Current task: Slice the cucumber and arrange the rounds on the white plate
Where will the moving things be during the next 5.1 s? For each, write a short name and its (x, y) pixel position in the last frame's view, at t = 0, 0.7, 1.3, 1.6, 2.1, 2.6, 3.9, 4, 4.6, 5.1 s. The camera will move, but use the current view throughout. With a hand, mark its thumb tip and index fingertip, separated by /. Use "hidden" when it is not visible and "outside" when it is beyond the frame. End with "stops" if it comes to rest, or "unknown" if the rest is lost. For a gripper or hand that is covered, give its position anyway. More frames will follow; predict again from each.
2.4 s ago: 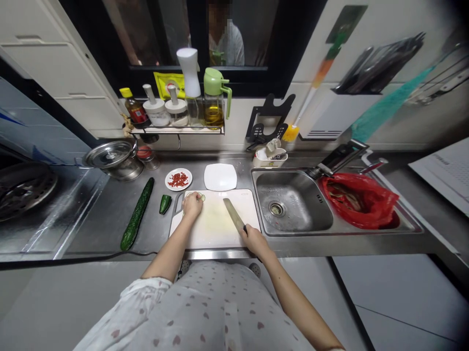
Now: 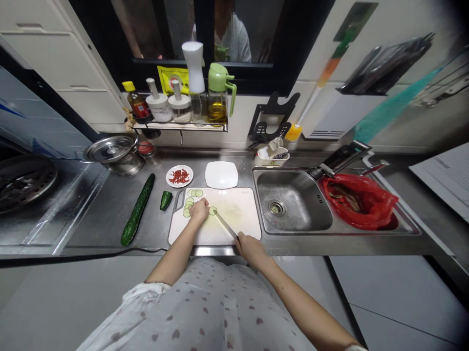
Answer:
kitchen knife with black handle: (230, 230) (227, 226) (229, 226) (231, 231) (227, 225) (228, 221) (237, 219) stops
cucumber slice: (213, 211) (213, 210) (213, 210) (213, 210) (213, 210) (213, 210) (194, 215) (192, 216) (187, 214) hidden
left hand: (207, 207)/(207, 206) (207, 207)/(207, 206) (207, 207)/(207, 205) (207, 207)/(207, 205) (207, 207)/(207, 206) (207, 207)/(207, 206) (192, 214)/(193, 211) (188, 215)/(189, 212) (186, 211)/(185, 209) (198, 195)/(196, 189)
right hand: (237, 240)/(239, 240) (234, 236)/(236, 236) (237, 238)/(238, 239) (239, 242)/(241, 243) (235, 236)/(237, 236) (237, 231)/(239, 231) (242, 228)/(246, 231) stops

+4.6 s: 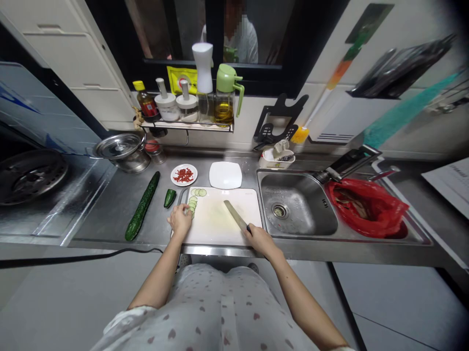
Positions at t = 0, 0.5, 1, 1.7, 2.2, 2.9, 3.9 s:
kitchen knife with black handle: (239, 220) (239, 221) (239, 220) (237, 223) (232, 232) (232, 232) (229, 229)
cucumber slice: (202, 193) (203, 193) (208, 202) (217, 211) stops
left hand: (189, 210)/(188, 208) (202, 195)/(199, 189) (205, 200)/(205, 194) (214, 216)/(213, 209) stops
right hand: (244, 230)/(248, 232) (244, 230)/(248, 233) (245, 231)/(247, 233) (243, 233)/(246, 235) (238, 241)/(241, 243) (239, 243)/(241, 244) (236, 241)/(235, 239)

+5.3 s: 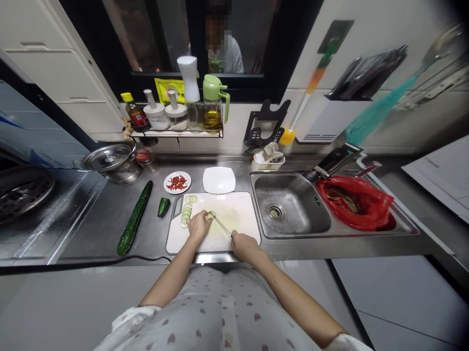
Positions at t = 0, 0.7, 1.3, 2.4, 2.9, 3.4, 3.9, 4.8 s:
kitchen knife with black handle: (225, 230) (227, 234) (224, 231) (237, 221) stops
cucumber slice: (212, 214) (211, 215) (212, 215) (211, 215) (205, 223) (185, 227) (183, 226) hidden
left hand: (210, 218)/(209, 216) (211, 218)/(209, 215) (211, 218)/(208, 215) (210, 217)/(208, 213) (205, 221)/(202, 224) (182, 226)/(181, 227) (180, 225)/(179, 224) (192, 198)/(193, 195)
right hand: (235, 240)/(234, 239) (236, 245)/(235, 245) (233, 242)/(233, 240) (241, 233)/(244, 234) stops

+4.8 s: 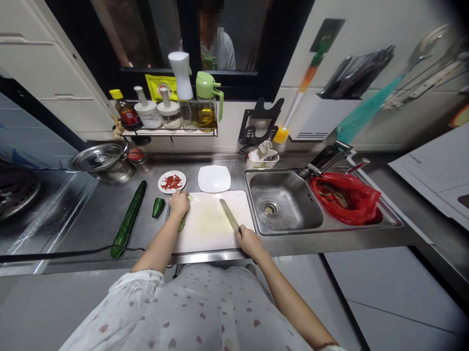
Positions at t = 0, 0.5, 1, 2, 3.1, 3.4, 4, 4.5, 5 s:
kitchen knife with black handle: (232, 220) (232, 220) (231, 220) (221, 233) (216, 228) (216, 227) (217, 226) (218, 223) (221, 230)
cucumber slice: (188, 198) (202, 207) (205, 211) stops
left hand: (188, 198)/(188, 195) (197, 207)/(197, 204) (203, 217)/(202, 210) stops
right hand: (237, 231)/(240, 233) (237, 231)/(239, 233) (237, 231)/(239, 232) (229, 244)/(230, 244) (224, 238)/(225, 238) (223, 238)/(224, 238) (225, 237)/(226, 236) (228, 232)/(228, 231) (229, 241)/(230, 239)

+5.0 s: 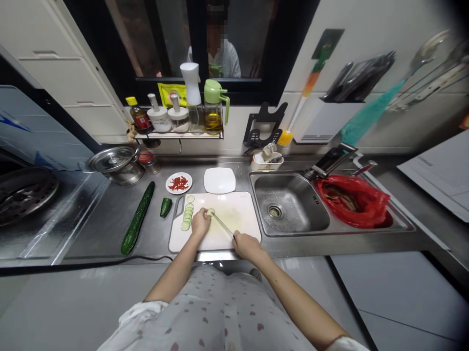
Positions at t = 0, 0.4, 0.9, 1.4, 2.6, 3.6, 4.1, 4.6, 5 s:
kitchen knife with black handle: (226, 229) (232, 231) (242, 221) (243, 222) (242, 221) (242, 222) (243, 222) (231, 233) (231, 232)
cucumber slice: (210, 213) (211, 212) (210, 212) (208, 221) (184, 229) hidden hidden hidden hidden
cucumber slice: (190, 199) (190, 199) (190, 199) (190, 199) (190, 199) (190, 197) (214, 211) stops
left hand: (208, 216)/(208, 212) (208, 216)/(208, 208) (209, 215)/(208, 209) (207, 219)/(204, 220) (181, 227)/(181, 228) (191, 196)/(191, 195) (212, 211)/(210, 210) stops
right hand: (235, 240)/(236, 239) (239, 242)/(241, 242) (247, 232)/(250, 235) (247, 233)/(250, 235) (246, 232)/(249, 235) (247, 232)/(249, 235) (247, 233)/(249, 235) (237, 243)/(240, 245) (238, 243)/(240, 245)

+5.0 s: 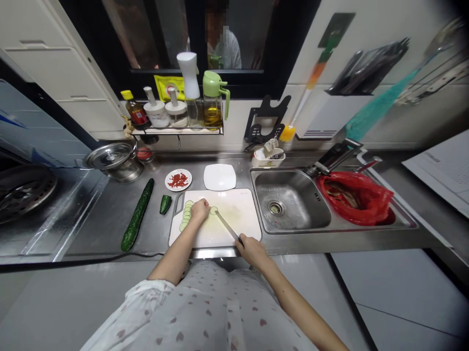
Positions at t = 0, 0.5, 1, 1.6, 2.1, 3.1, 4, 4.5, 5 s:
kitchen knife with black handle: (231, 230) (229, 228) (226, 224) (227, 222) (227, 221) (227, 218) (235, 232) stops
cucumber slice: (214, 211) (214, 211) (214, 210) (214, 210) (213, 210) (214, 210) (215, 212) (215, 211) (193, 223)
left hand: (208, 207)/(207, 206) (208, 207)/(207, 206) (209, 207)/(207, 206) (210, 207)/(207, 206) (210, 207)/(207, 206) (210, 207)/(207, 206) (210, 210)/(211, 208) (212, 211)/(211, 210) (191, 220)/(188, 221)
right hand: (238, 241)/(240, 243) (236, 238)/(237, 239) (233, 235)/(234, 236) (236, 231)/(237, 231) (236, 232)/(237, 231) (238, 227)/(238, 225) (245, 242)/(246, 244) (245, 243)/(247, 245) (245, 241)/(248, 242)

